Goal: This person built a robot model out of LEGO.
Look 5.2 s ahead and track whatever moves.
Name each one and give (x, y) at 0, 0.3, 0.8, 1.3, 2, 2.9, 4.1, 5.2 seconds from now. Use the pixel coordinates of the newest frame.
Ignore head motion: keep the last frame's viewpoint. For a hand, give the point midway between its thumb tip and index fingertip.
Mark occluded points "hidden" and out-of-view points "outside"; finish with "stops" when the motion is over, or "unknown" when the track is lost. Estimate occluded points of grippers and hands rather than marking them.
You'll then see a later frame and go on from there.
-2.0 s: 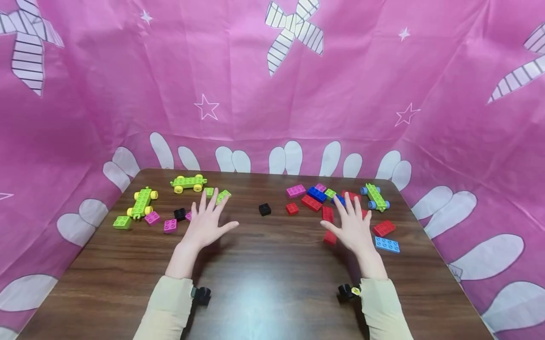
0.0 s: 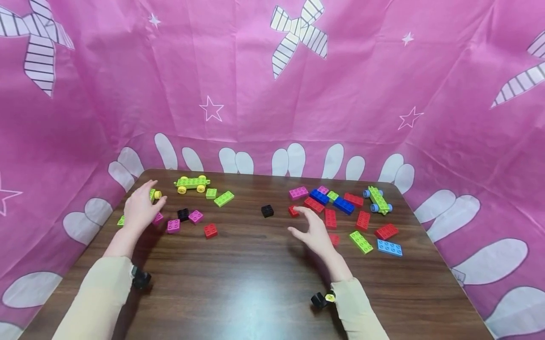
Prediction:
lime green car base with yellow wheels: (151, 198) (151, 198) (151, 198) (150, 200) (148, 199) (162, 191) (237, 214) (260, 244)
left hand: (161, 189) (148, 187) (147, 194) (150, 195) (146, 197) (165, 186) (245, 211) (269, 245)
right hand: (296, 220) (293, 224) (288, 228) (287, 230) unknown

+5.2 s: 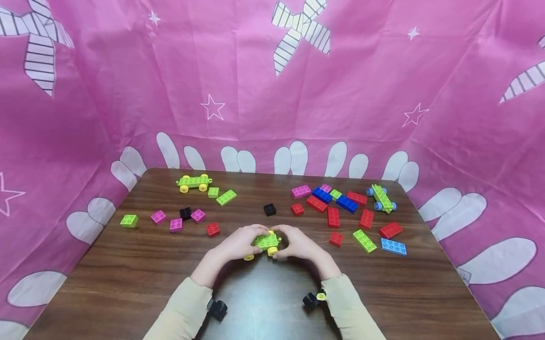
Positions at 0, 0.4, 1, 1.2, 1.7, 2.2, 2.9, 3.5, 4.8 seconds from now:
left hand: (271, 245) (271, 250) (262, 248) (256, 250) (255, 252) (252, 245) (249, 240) (250, 237) (256, 248)
right hand: (276, 245) (277, 251) (276, 250) (276, 248) (277, 248) (278, 250) (277, 254) (275, 259) (264, 245)

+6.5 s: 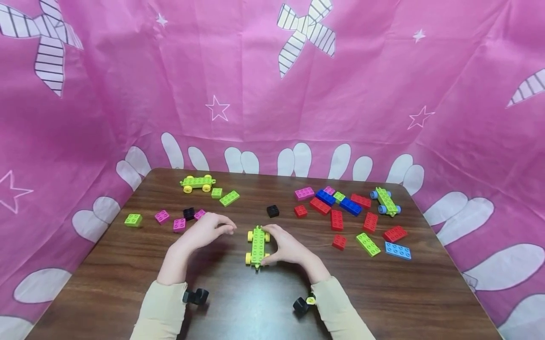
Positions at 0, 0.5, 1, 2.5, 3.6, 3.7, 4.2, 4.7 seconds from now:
pink square brick: (162, 216) (162, 216) (162, 216) (162, 216) (170, 204) (174, 201) (205, 204) (238, 212)
left hand: (237, 231) (195, 204) (165, 205) (166, 218) (173, 203) (178, 201) (211, 205) (244, 212)

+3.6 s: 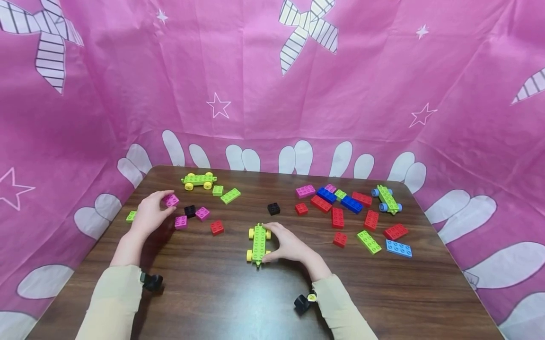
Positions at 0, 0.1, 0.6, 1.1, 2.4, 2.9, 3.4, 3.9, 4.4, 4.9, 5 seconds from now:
pink square brick: (171, 201) (175, 198) (206, 202) (239, 209) (256, 226) (256, 230) (258, 233) stops
left hand: (174, 201) (179, 199) (212, 202) (246, 210) (263, 229) (264, 234) stops

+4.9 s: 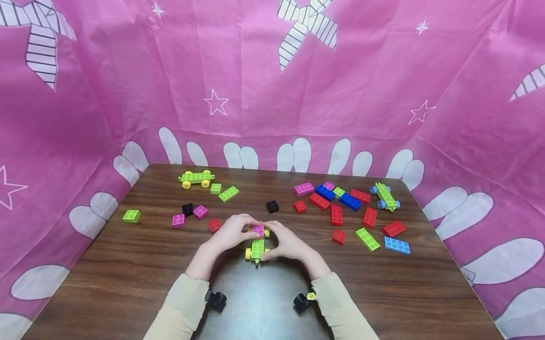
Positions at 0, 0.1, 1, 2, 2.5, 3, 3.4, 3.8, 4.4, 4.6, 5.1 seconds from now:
left hand: (265, 232) (265, 232) (267, 234) (266, 233) (265, 232) (255, 216) (243, 202) (238, 192) stops

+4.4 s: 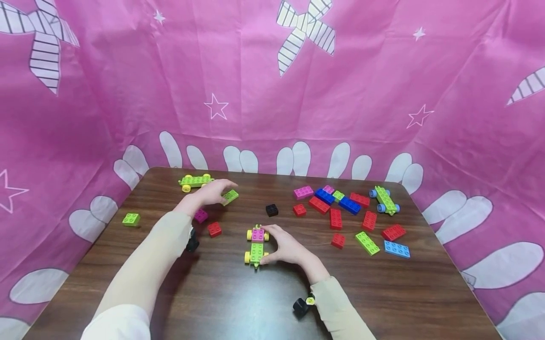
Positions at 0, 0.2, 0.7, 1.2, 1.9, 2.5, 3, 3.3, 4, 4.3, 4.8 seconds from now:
lime green rectangular plate: (229, 197) (229, 197) (229, 197) (232, 197) (236, 200) (236, 201) (240, 200) (243, 201) (254, 212) (256, 222) (258, 229)
left hand: (236, 195) (235, 195) (235, 198) (238, 199) (244, 202) (241, 202) (245, 201) (248, 203) (259, 214) (263, 224) (265, 233)

